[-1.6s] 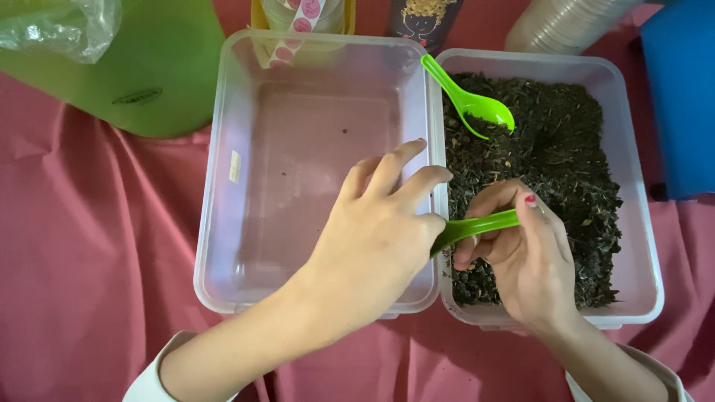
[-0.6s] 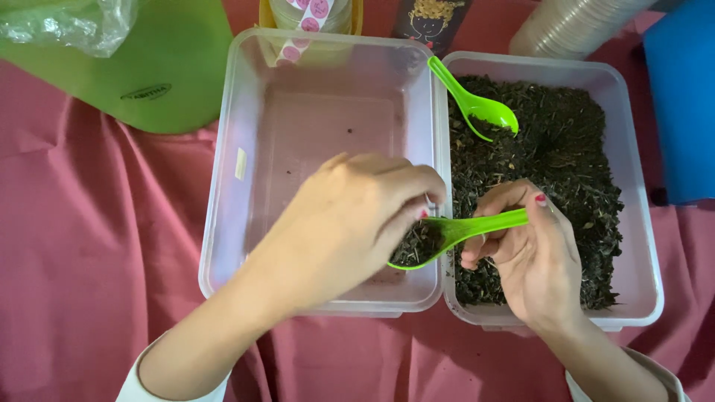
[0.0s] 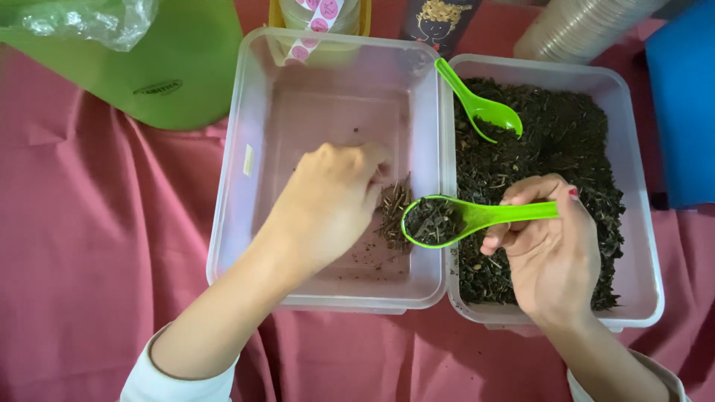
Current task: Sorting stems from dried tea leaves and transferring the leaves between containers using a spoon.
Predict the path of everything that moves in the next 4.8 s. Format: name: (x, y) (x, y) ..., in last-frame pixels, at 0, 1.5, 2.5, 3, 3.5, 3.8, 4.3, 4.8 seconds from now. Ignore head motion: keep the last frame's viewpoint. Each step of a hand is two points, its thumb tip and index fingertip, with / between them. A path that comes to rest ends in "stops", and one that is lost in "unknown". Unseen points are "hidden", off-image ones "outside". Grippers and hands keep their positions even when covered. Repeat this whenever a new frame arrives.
green plastic spoon: (471, 217) (483, 232) (478, 232) (489, 225) (588, 204) (550, 208) (555, 246) (601, 205)
left hand: (362, 184)/(370, 190) (440, 247)/(440, 252) (433, 247)/(429, 259) (458, 247)/(458, 243) (493, 242)/(513, 220) (467, 231)/(492, 202) (472, 252)/(502, 210) (487, 252)/(518, 230)
right hand: (566, 189)/(519, 206) (555, 192)/(518, 221) (545, 197)/(507, 223) (552, 192)/(514, 212) (644, 234)/(607, 224) (548, 258)/(554, 253) (613, 281)/(577, 268) (614, 248)/(593, 234)

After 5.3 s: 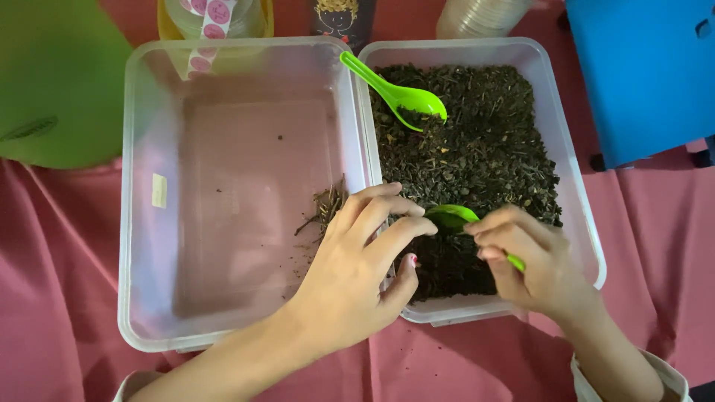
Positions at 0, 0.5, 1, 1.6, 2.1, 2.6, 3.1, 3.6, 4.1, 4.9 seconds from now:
green plastic spoon: (467, 221) (479, 226) (499, 207) (515, 197) (499, 208) (497, 218) (482, 219) (445, 239) stops
left hand: (405, 254)/(429, 231) (409, 257)/(426, 245) (405, 253)/(424, 234) (401, 250)/(416, 231) (405, 252)/(421, 231) (408, 249)/(424, 231) (400, 229)/(420, 225) (384, 228)/(390, 232) (383, 250)/(376, 256) (377, 247)/(373, 254)
right hand: (488, 249)/(488, 253) (505, 197)/(485, 218) (567, 170)/(536, 199) (581, 163)/(553, 188) (562, 169)/(534, 196) (555, 176)/(530, 201) (553, 174)/(515, 204) (507, 176)/(469, 216) stops

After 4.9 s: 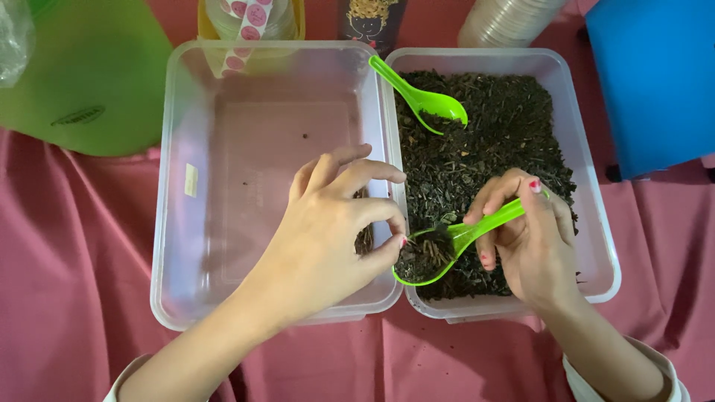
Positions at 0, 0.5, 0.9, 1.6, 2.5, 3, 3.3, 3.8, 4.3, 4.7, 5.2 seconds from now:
green plastic spoon: (463, 234) (463, 233) (462, 233) (463, 232) (460, 245) (458, 247) stops
left hand: (398, 239)/(395, 244) (395, 227)/(385, 227) (344, 206)/(338, 214) (371, 208)/(369, 205) (402, 249)/(411, 255) (405, 249)/(398, 259) (406, 247)/(395, 258) (398, 235)/(395, 243) (370, 224)/(366, 237) (390, 204)/(386, 223) (411, 213)/(408, 216)
right hand: (525, 180)/(489, 216) (528, 182)/(492, 214) (532, 179)/(492, 214) (532, 178)/(491, 215) (519, 183)/(487, 223) (515, 185)/(482, 226) (517, 186)/(483, 224) (516, 185)/(482, 224) (514, 186)/(482, 226) (513, 188)/(481, 228) (512, 190)/(476, 230)

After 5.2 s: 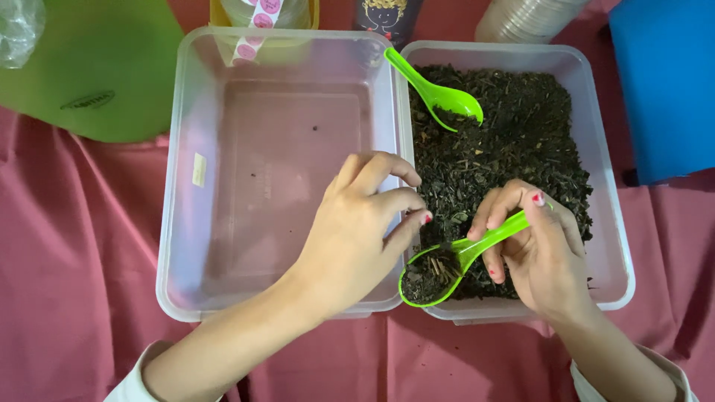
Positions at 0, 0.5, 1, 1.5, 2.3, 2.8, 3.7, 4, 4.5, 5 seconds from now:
green plastic spoon: (468, 251) (469, 252) (470, 254) (469, 255) (505, 246) (498, 247) (521, 236) (511, 242) (504, 245) (498, 246)
left hand: (425, 212)/(422, 215) (447, 241)/(445, 221) (433, 268)/(436, 277) (430, 275)/(443, 279) (473, 264)/(488, 284) (460, 263)/(464, 282) (498, 268)/(498, 273) (482, 253)/(485, 263) (468, 244)/(481, 256) (455, 253)/(449, 263)
right hand: (532, 192)/(491, 232) (532, 193)/(492, 232) (530, 191)/(493, 233) (529, 190)/(492, 234) (565, 190)/(514, 228) stops

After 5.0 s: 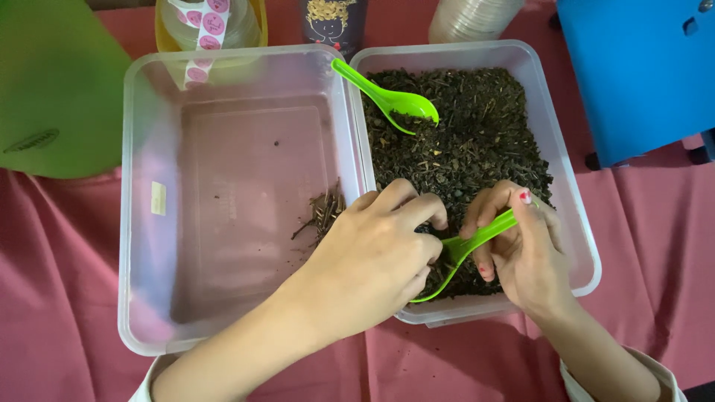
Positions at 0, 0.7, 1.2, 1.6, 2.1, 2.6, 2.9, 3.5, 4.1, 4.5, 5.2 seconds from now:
left hand: (420, 259)/(415, 269) (416, 264)/(403, 275) (284, 244)/(306, 225) (338, 210)/(343, 185) (416, 261)/(450, 267) (443, 271)/(443, 275) (442, 272)/(446, 271) (440, 256)/(446, 250) (299, 226)/(330, 216) (295, 233)/(318, 223) (412, 256)/(421, 263)

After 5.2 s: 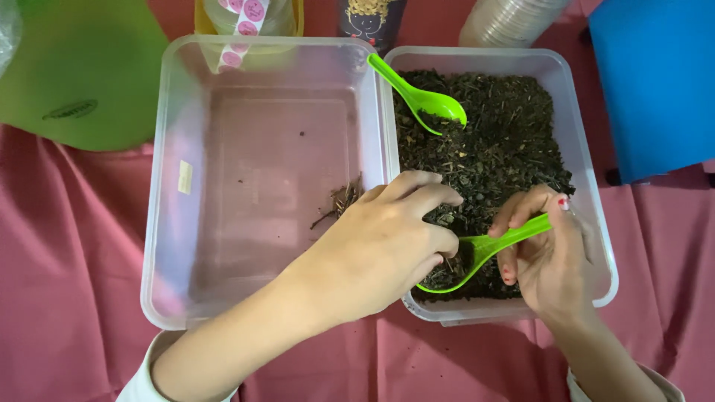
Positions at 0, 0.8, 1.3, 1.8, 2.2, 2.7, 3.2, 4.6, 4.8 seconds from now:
left hand: (438, 254)/(445, 263) (434, 255)/(442, 264) (437, 263)/(450, 251) (463, 252)/(469, 248) (448, 230)/(465, 239) (336, 215)/(355, 207) (443, 253)/(455, 256) (453, 248)/(465, 258) (456, 251)/(463, 262)

